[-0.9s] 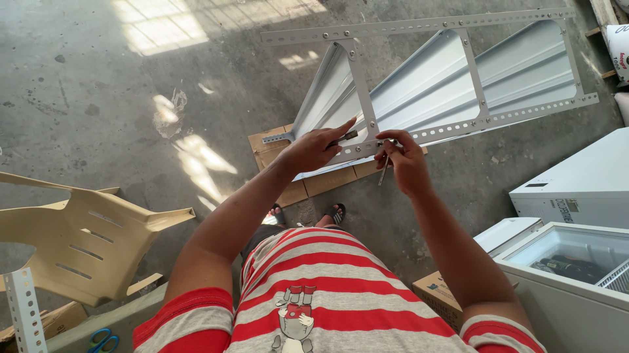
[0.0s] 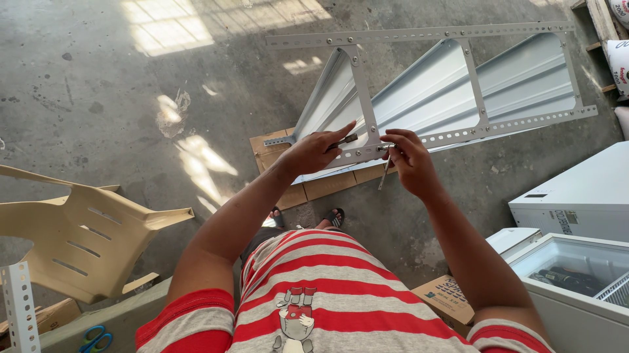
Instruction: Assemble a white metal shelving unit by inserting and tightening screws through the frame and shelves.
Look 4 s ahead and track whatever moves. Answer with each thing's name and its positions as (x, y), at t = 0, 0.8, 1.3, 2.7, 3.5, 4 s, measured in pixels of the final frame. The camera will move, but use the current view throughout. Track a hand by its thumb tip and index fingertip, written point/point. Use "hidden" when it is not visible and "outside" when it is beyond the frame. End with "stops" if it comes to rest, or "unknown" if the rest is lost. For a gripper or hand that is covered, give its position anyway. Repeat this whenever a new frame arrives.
small silver wrench: (385, 170) (379, 171) (376, 168) (362, 116) (353, 136) (349, 138)
right hand: (392, 150)/(382, 140) (376, 158)/(375, 153) (384, 156)/(376, 144) (376, 121)/(375, 121) (366, 133)/(365, 122) (356, 135)/(374, 131)

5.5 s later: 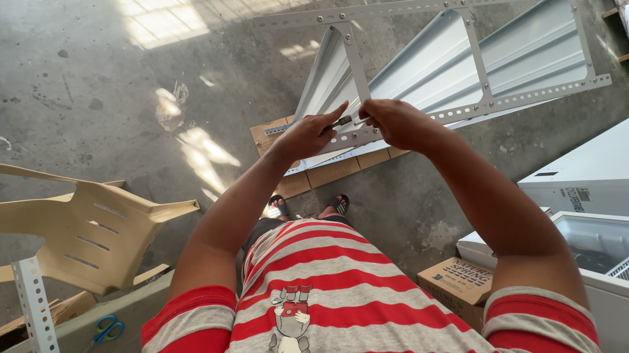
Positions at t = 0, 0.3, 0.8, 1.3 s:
small silver wrench: (363, 121) (348, 130) (346, 154) hidden
right hand: (369, 119)/(368, 116) (365, 134)/(366, 131) (359, 143)/(351, 139) (359, 137)/(358, 133)

